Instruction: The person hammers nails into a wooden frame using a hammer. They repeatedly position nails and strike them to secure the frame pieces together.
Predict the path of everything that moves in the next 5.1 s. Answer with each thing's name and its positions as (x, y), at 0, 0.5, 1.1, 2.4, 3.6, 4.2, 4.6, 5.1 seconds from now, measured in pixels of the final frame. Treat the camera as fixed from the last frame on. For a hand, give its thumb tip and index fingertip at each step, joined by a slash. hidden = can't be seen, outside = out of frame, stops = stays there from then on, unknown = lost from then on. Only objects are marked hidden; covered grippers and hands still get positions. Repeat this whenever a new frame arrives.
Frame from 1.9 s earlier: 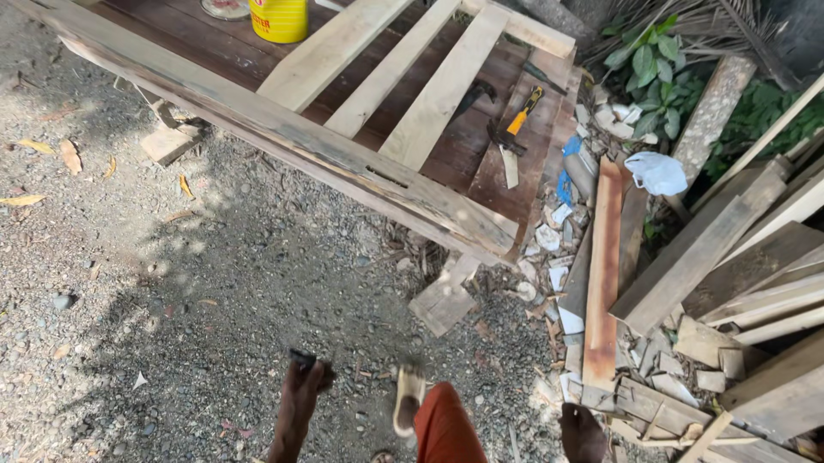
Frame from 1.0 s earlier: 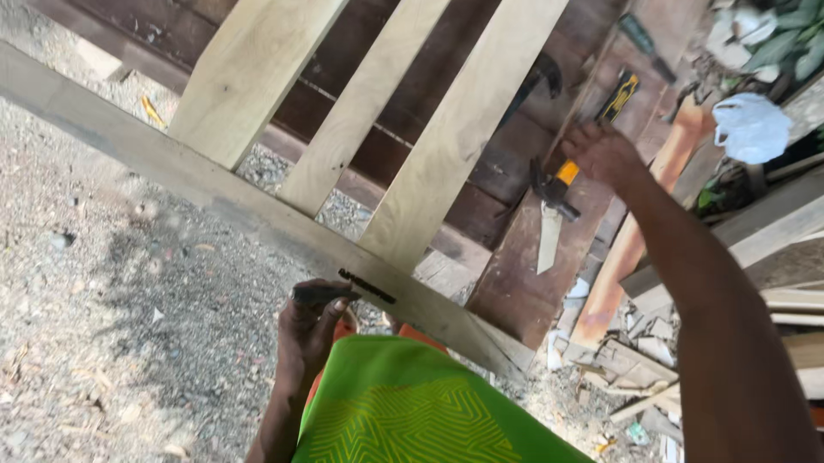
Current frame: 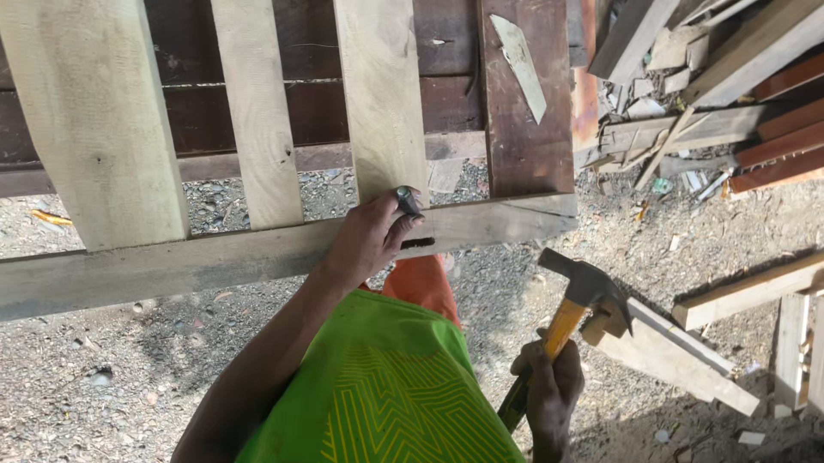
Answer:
claw hammer with yellow and black handle: (559, 333) (498, 344) (569, 378) (479, 312) (496, 313) (430, 307) (408, 305) (368, 305)
dark metal nail punch: (407, 202) (417, 201) (430, 227) (361, 211) (240, 245) (240, 236) (251, 234) (262, 264)
left hand: (419, 217)/(413, 194) (426, 219)/(418, 202) (428, 242)/(431, 221) (377, 231)/(362, 217) (267, 251)/(250, 240) (265, 245)/(245, 235) (273, 247)/(253, 236) (268, 262)/(255, 243)
right hand: (541, 342)/(539, 339) (490, 368)/(489, 358) (558, 402)/(554, 388) (472, 341)/(467, 345) (481, 345)/(474, 331) (422, 343)/(426, 353) (401, 344)/(405, 342) (362, 352)/(369, 334)

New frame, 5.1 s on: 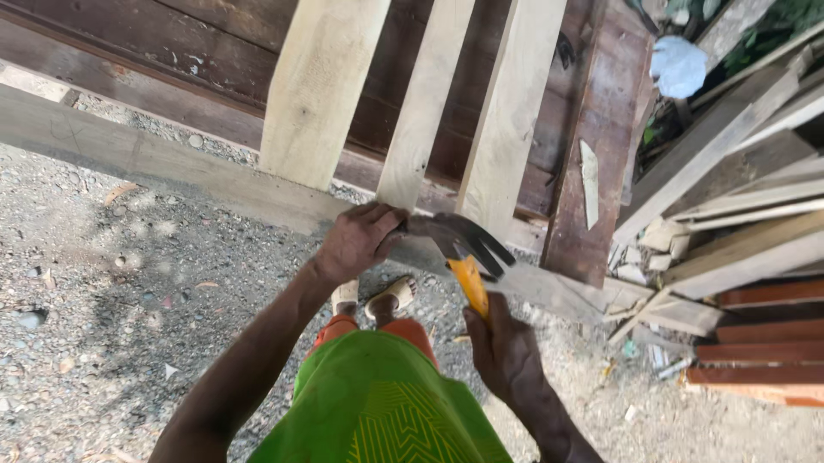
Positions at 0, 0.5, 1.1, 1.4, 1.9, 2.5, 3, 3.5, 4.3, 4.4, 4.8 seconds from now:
claw hammer with yellow and black handle: (471, 287) (485, 310) (438, 292) (428, 280) (396, 256) (423, 267) (395, 254) (359, 251) (375, 166) (370, 151) (377, 157)
dark metal nail punch: (400, 225) (268, 181) (288, 173) (299, 180) (312, 202) (246, 163) (258, 168) (268, 190) (243, 76) (263, 65) (287, 69)
left hand: (404, 226)/(407, 206) (288, 189)/(279, 175) (305, 187)/(294, 174) (311, 193)/(298, 176) (314, 211)/(307, 187) (265, 175)/(249, 167) (273, 184)/(256, 165) (267, 197)/(260, 175) (255, 85)/(246, 72) (278, 77)/(268, 62) (293, 89)/(286, 70)
right hand: (467, 316)/(474, 305) (475, 332)/(470, 338) (434, 321)/(434, 332) (424, 310)/(424, 312) (398, 281)/(408, 265) (416, 292)/(410, 283) (392, 282)/(393, 283) (368, 279)/(376, 274) (367, 185)/(363, 188) (359, 169)/(355, 174) (363, 178)/(357, 184)

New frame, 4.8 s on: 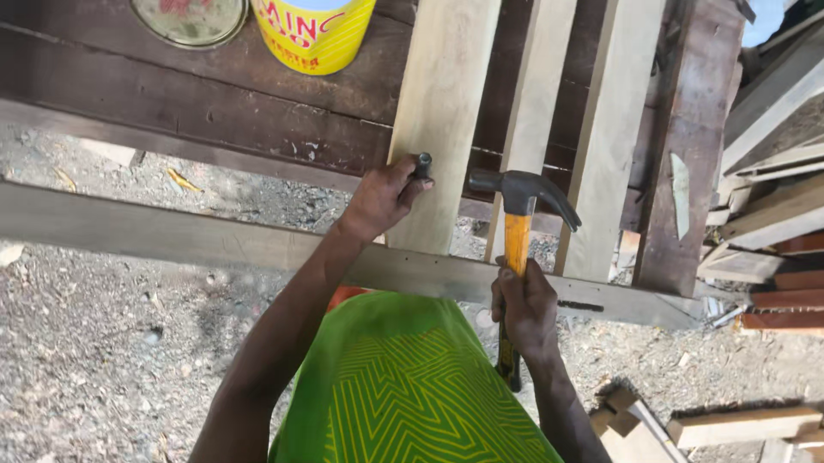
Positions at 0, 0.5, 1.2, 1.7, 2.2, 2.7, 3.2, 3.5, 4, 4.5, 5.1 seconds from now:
claw hammer with yellow and black handle: (516, 247) (612, 347) (453, 386) (417, 444) (195, 436) outside outside outside outside outside outside
dark metal nail punch: (421, 167) (431, 185) (340, 122) (162, 234) outside outside outside outside outside outside outside
left hand: (429, 185)/(419, 167) (429, 191)/(430, 171) (353, 145)/(352, 138) (169, 252)/(168, 238) outside outside outside outside outside outside outside
right hand: (509, 271)/(498, 270) (571, 361)/(565, 316) (432, 395)/(422, 387) (394, 417)/(392, 415) (161, 453)/(174, 440) outside outside outside outside outside outside

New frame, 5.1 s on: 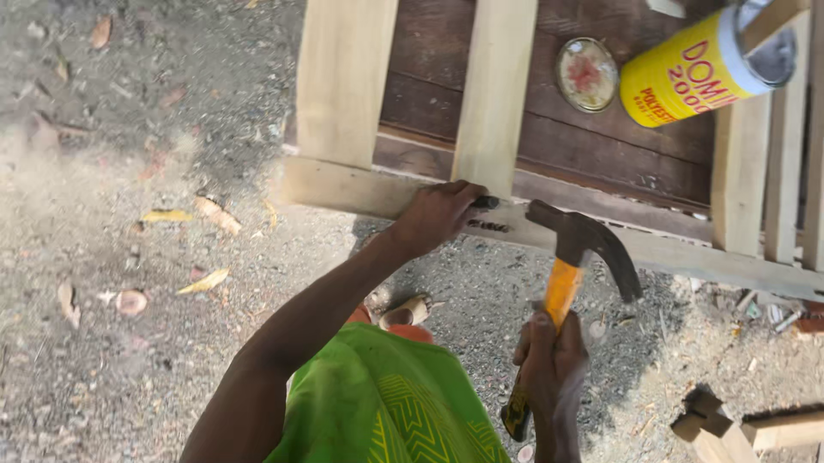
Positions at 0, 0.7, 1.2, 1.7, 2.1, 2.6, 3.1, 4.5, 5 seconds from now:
claw hammer with yellow and black handle: (560, 295) (483, 298) (569, 303) (425, 232) (478, 269) (449, 269) (389, 231) (332, 18) outside
dark metal nail punch: (483, 202) (336, 157) (348, 167) (352, 172) (293, 153) (304, 152) (309, 163) hidden outside
left hand: (473, 216)/(476, 195) (350, 174)/(342, 160) (357, 183)/(344, 159) (353, 184)/(349, 158) (309, 174)/(299, 163) (315, 171)/(302, 148) (312, 180)/(304, 151) (150, 119)/(150, 127) outside
right hand: (540, 321)/(528, 319) (475, 321)/(465, 319) (536, 335)/(522, 298) (426, 259)/(433, 249) (468, 294)/(461, 301) (444, 295)/(438, 302) (384, 259)/(390, 251) (309, 32)/(309, 44) outside

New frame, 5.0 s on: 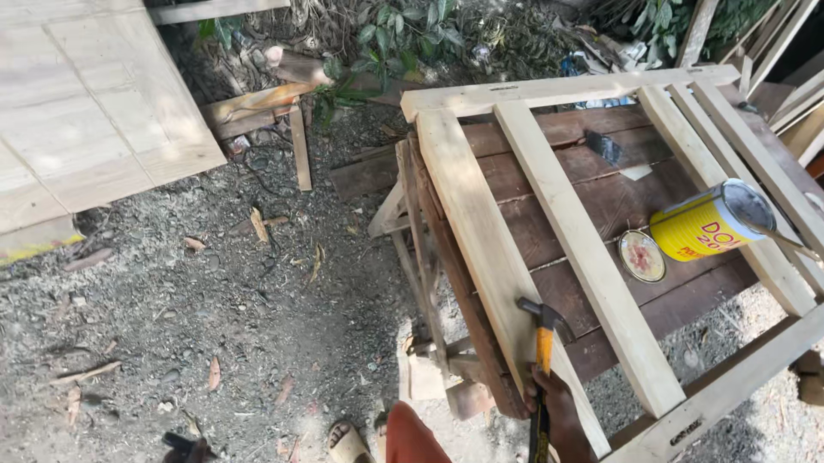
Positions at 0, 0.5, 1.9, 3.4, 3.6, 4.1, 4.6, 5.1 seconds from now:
claw hammer with yellow and black handle: (543, 356) (516, 304) (452, 90) (452, 78) (456, 60) (454, 49) (452, 127) (465, 121)
dark metal nail punch: (180, 444) (302, 255) (435, 66) (451, 65) (450, 67) (452, 65) (414, 30) (442, 64)
left hand: (231, 417)/(229, 419) (309, 257)/(309, 258) (437, 73)/(431, 72) (452, 71)/(448, 70) (451, 73)/(449, 70) (451, 69)/(456, 64) (423, 36)/(417, 42) (445, 71)/(443, 69)
right hand: (536, 367)/(529, 372) (502, 314)/(496, 319) (438, 84)/(429, 93) (439, 70)/(432, 82) (445, 53)/(439, 65) (447, 48)/(451, 61) (438, 120)/(428, 129) (454, 117)/(450, 129)

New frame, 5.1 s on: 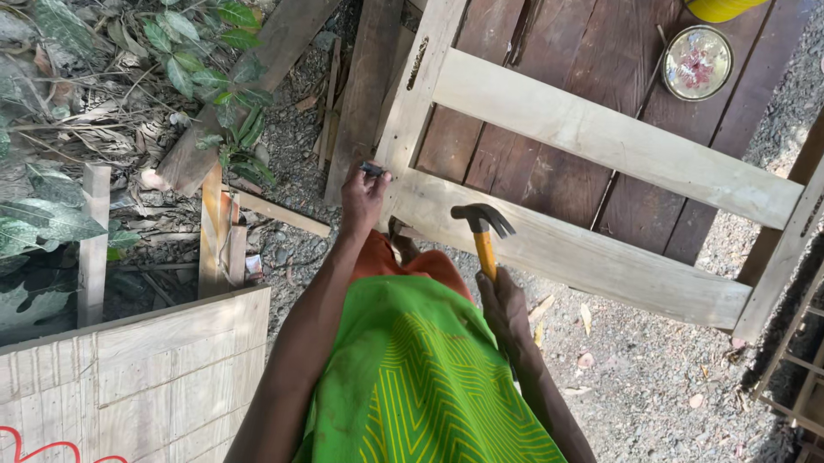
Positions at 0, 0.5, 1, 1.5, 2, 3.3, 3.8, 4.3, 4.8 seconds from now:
claw hammer with yellow and black handle: (487, 257) (478, 252) (449, 231) (442, 206) (388, 130) (409, 143) (409, 137) (445, 135) (436, 139)
dark metal nail punch: (373, 170) (389, 172) (396, 181) (270, 208) (119, 136) (434, 28) (440, 28) (438, 48) (441, 10)
left hand: (387, 177)/(378, 169) (401, 178)/(392, 169) (401, 189)/(397, 173) (286, 206)/(286, 210) (135, 140)/(138, 148) (434, 50)/(430, 43) (446, 46)/(444, 35) (434, 54)/(445, 41) (452, 24)/(452, 13)
right hand: (482, 278)/(486, 285) (478, 275)/(484, 278) (447, 250)/(457, 248) (433, 222)/(438, 237) (375, 142)/(374, 161) (394, 149)/(396, 166) (394, 140)/(394, 158) (428, 97)/(439, 90) (424, 136)/(425, 147)

